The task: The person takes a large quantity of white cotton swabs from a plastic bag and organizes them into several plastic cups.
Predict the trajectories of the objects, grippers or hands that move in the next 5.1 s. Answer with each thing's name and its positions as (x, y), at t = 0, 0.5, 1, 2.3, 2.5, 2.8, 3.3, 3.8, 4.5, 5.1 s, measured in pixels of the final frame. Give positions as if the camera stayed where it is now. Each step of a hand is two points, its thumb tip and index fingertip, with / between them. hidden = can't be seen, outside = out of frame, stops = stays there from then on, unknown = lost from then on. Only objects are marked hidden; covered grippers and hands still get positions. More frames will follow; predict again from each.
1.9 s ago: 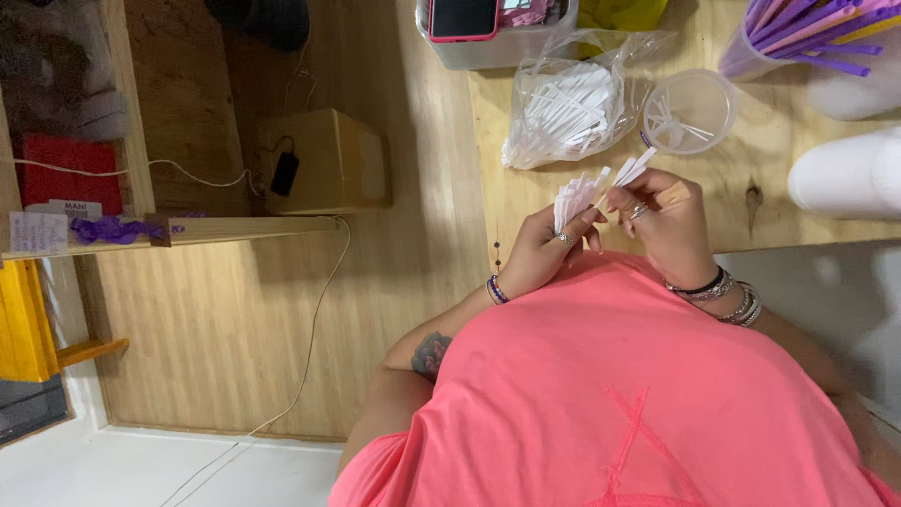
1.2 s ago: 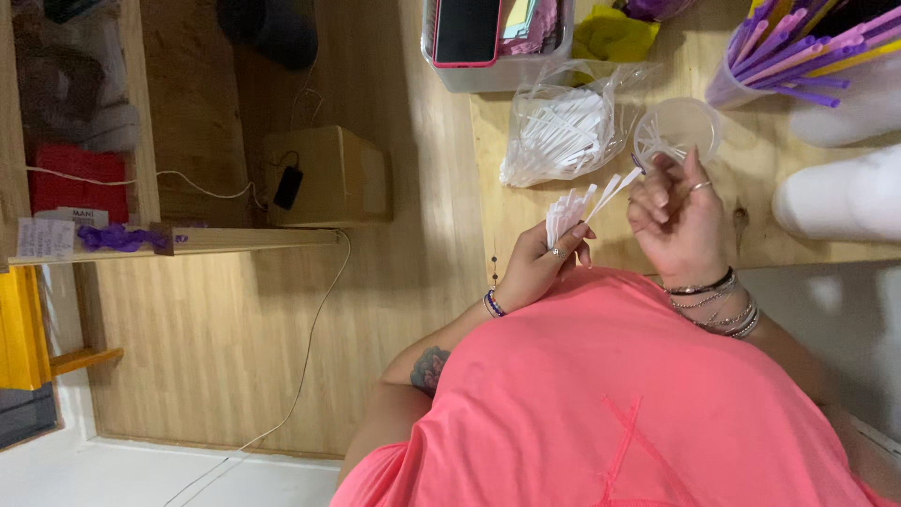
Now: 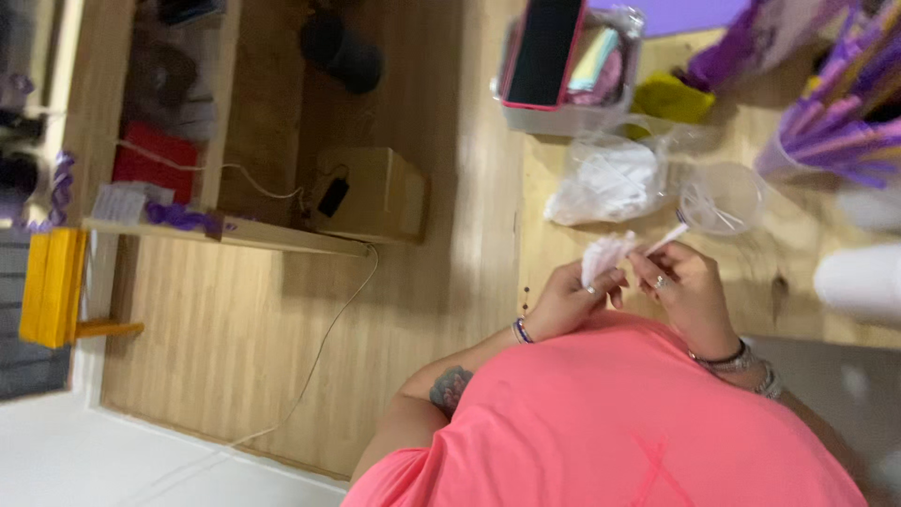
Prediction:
right hand: (636, 252)/(633, 262) (711, 208)/(675, 223) (618, 265)/(622, 276) (619, 263)/(623, 260) (626, 259)/(628, 268) (618, 260)/(622, 266) (638, 258)/(645, 267) (668, 249)/(665, 253) (630, 263)/(637, 265) (639, 260)/(642, 269)

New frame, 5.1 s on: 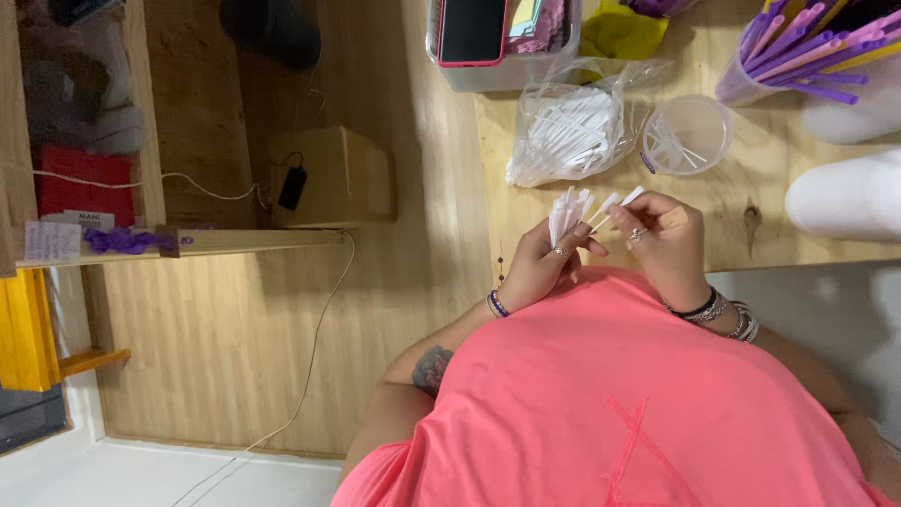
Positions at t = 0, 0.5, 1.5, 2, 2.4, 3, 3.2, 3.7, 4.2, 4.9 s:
bunch of white cotton swabs: (567, 214) (563, 215) (538, 240) (553, 222) (591, 236) (588, 221) (590, 219) (575, 217) (580, 217) (583, 214)
left hand: (585, 227)/(592, 231) (577, 229)/(586, 235) (549, 252)/(557, 263) (569, 242)/(582, 244) (607, 256)/(614, 271) (602, 238)/(609, 237) (599, 235)/(604, 236) (587, 232)/(593, 239) (593, 236)/(601, 239) (594, 234)/(604, 242)
right hand: (606, 213)/(611, 223) (632, 180)/(613, 197) (599, 219)/(594, 233) (611, 211)/(603, 215) (598, 242)/(611, 249) (602, 226)/(611, 236) (611, 220)/(614, 230) (634, 192)/(611, 209) (600, 217)/(607, 224) (632, 194)/(619, 203)

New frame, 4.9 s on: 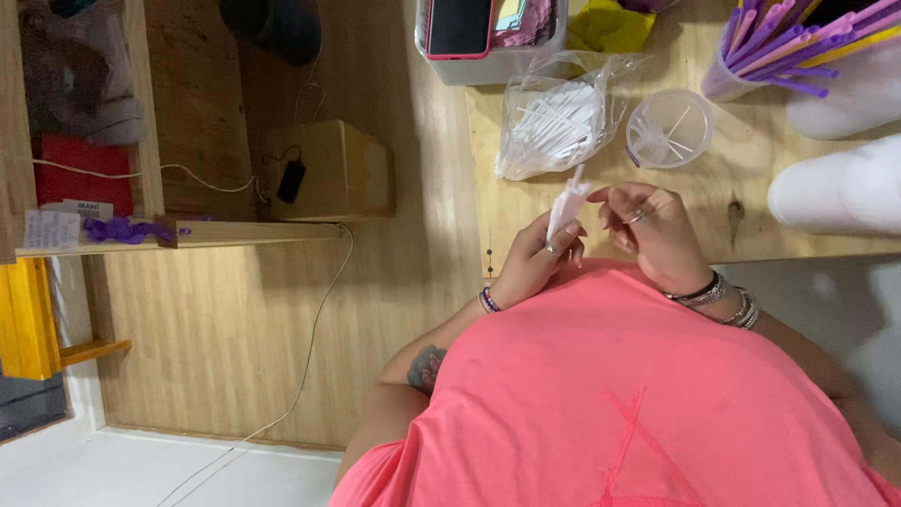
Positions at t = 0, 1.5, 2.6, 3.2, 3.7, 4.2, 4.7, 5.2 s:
bunch of white cotton swabs: (566, 207) (547, 203) (559, 216) (561, 222) (552, 215) (559, 218) (557, 206) (561, 214)
left hand: (576, 227)/(586, 235) (566, 217)/(559, 235) (582, 229)/(575, 239) (598, 234)/(587, 244) (580, 228)/(577, 237) (588, 230)/(586, 241) (569, 217)/(577, 236) (579, 225)/(588, 236)
right hand: (613, 188)/(601, 196) (653, 176)/(659, 189) (654, 163)/(632, 165) (595, 216)/(599, 218) (621, 176)/(609, 187) (590, 212)/(595, 219) (602, 192)/(594, 205) (591, 205)/(599, 218)

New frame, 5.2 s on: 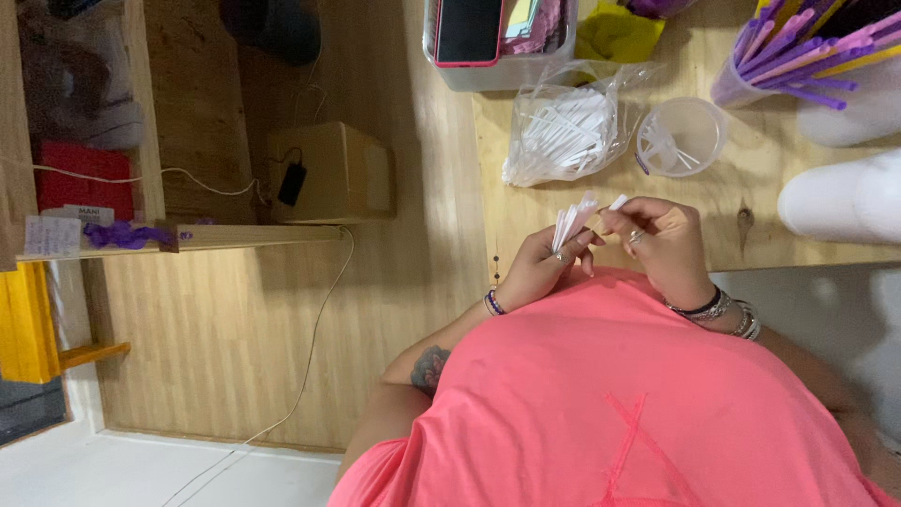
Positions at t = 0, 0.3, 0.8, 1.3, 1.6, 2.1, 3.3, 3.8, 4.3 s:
bunch of white cotton swabs: (572, 223) (569, 219) (561, 207) (557, 210) (575, 222) (566, 219) (594, 225) (586, 220) (561, 220)
left hand: (590, 234)/(599, 245) (588, 232)/(600, 238) (576, 221)/(589, 228) (573, 225)/(585, 234) (593, 236)/(599, 250) (579, 230)/(589, 245) (610, 234)/(612, 243) (602, 226)/(608, 240) (575, 223)/(590, 232)
right hand: (602, 214)/(610, 227) (602, 210)/(612, 226) (633, 196)/(627, 208) (616, 205)/(601, 211) (595, 227)/(597, 225) (656, 172)/(632, 190) (597, 230)/(604, 224) (610, 220)/(616, 225) (652, 179)/(626, 176)

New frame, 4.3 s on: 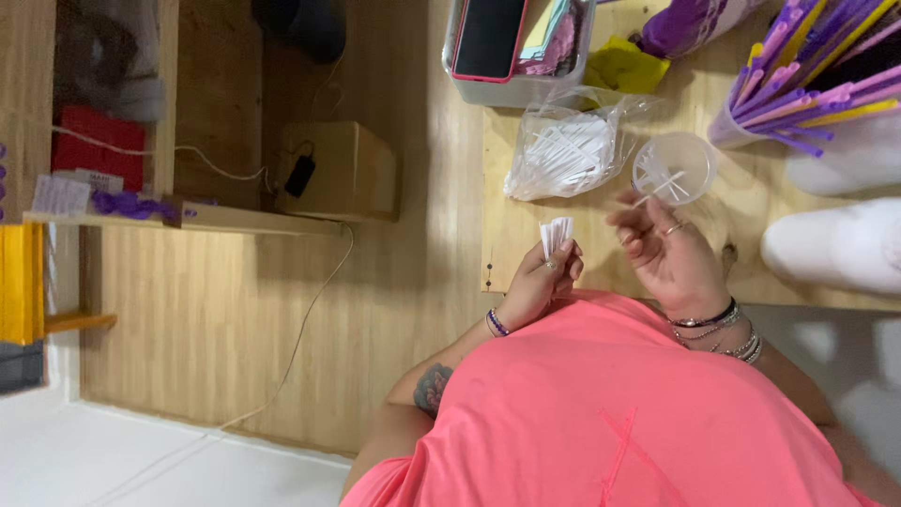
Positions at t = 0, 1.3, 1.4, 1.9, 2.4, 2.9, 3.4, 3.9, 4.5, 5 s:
bunch of white cotton swabs: (555, 237) (537, 246) (538, 243) (534, 246) (538, 254) (560, 258) (555, 262) (590, 276) (600, 259) (581, 244)
clear plastic cup: (673, 169) (665, 177) (640, 197) (651, 235) (659, 247) (660, 212) (665, 198) stops
left hand: (567, 242)/(580, 252) (560, 242)/(558, 268) (562, 243)/(560, 265) (557, 251)/(553, 268) (559, 260)/(554, 273) (572, 268)/(580, 284) (571, 268)/(580, 284) (600, 296)/(618, 306) (605, 278)/(613, 273) (588, 261)/(593, 263)
right hand: (643, 207)/(620, 202) (631, 206)/(667, 153) (631, 216)/(655, 156) (663, 242)/(656, 189) (656, 253)/(664, 199) (645, 232)/(668, 179) (638, 231)/(670, 172) (664, 251)/(691, 202) (613, 268)/(615, 276) (645, 247)/(639, 247)

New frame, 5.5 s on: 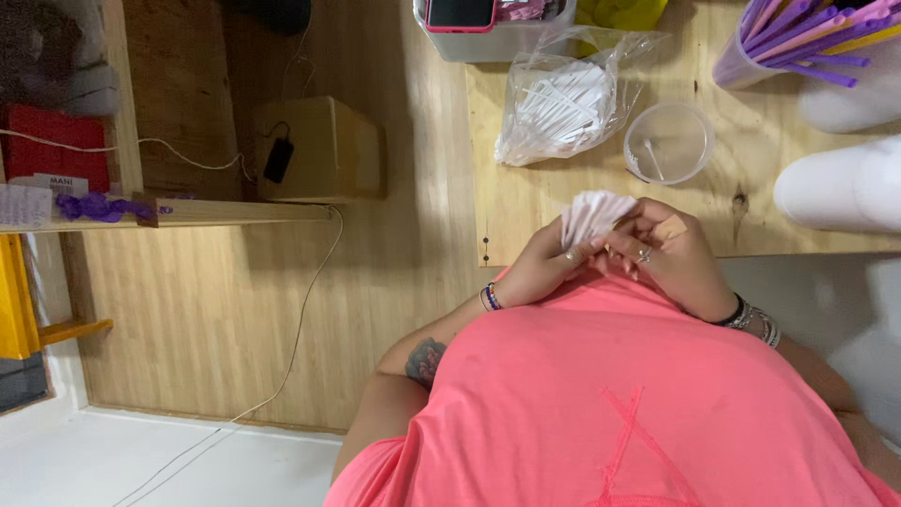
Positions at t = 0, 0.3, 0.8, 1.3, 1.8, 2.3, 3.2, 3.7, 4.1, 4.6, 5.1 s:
bunch of white cotton swabs: (593, 218) (591, 216) (586, 209) (570, 201) (575, 208) (579, 208) (570, 202) (548, 181) (578, 163) (582, 156) (522, 209)
left hand: (611, 235)/(601, 239) (605, 234)/(600, 239) (591, 225)/(592, 233) (582, 218)/(584, 230) (590, 225)/(589, 236) (592, 225)/(586, 235) (585, 217)/(585, 233) (570, 188)/(570, 194) (606, 176)/(595, 171) (607, 168)/(603, 168) (543, 219)/(543, 226)
right hand: (607, 235)/(608, 228) (622, 217)/(621, 231) (625, 208)/(621, 218) (634, 200)/(609, 215) (625, 205)/(620, 212) (595, 223)/(595, 223) (634, 183)/(633, 195) (621, 206)/(622, 213) (659, 174)/(647, 197) (612, 234)/(608, 235) (611, 190)/(628, 175)

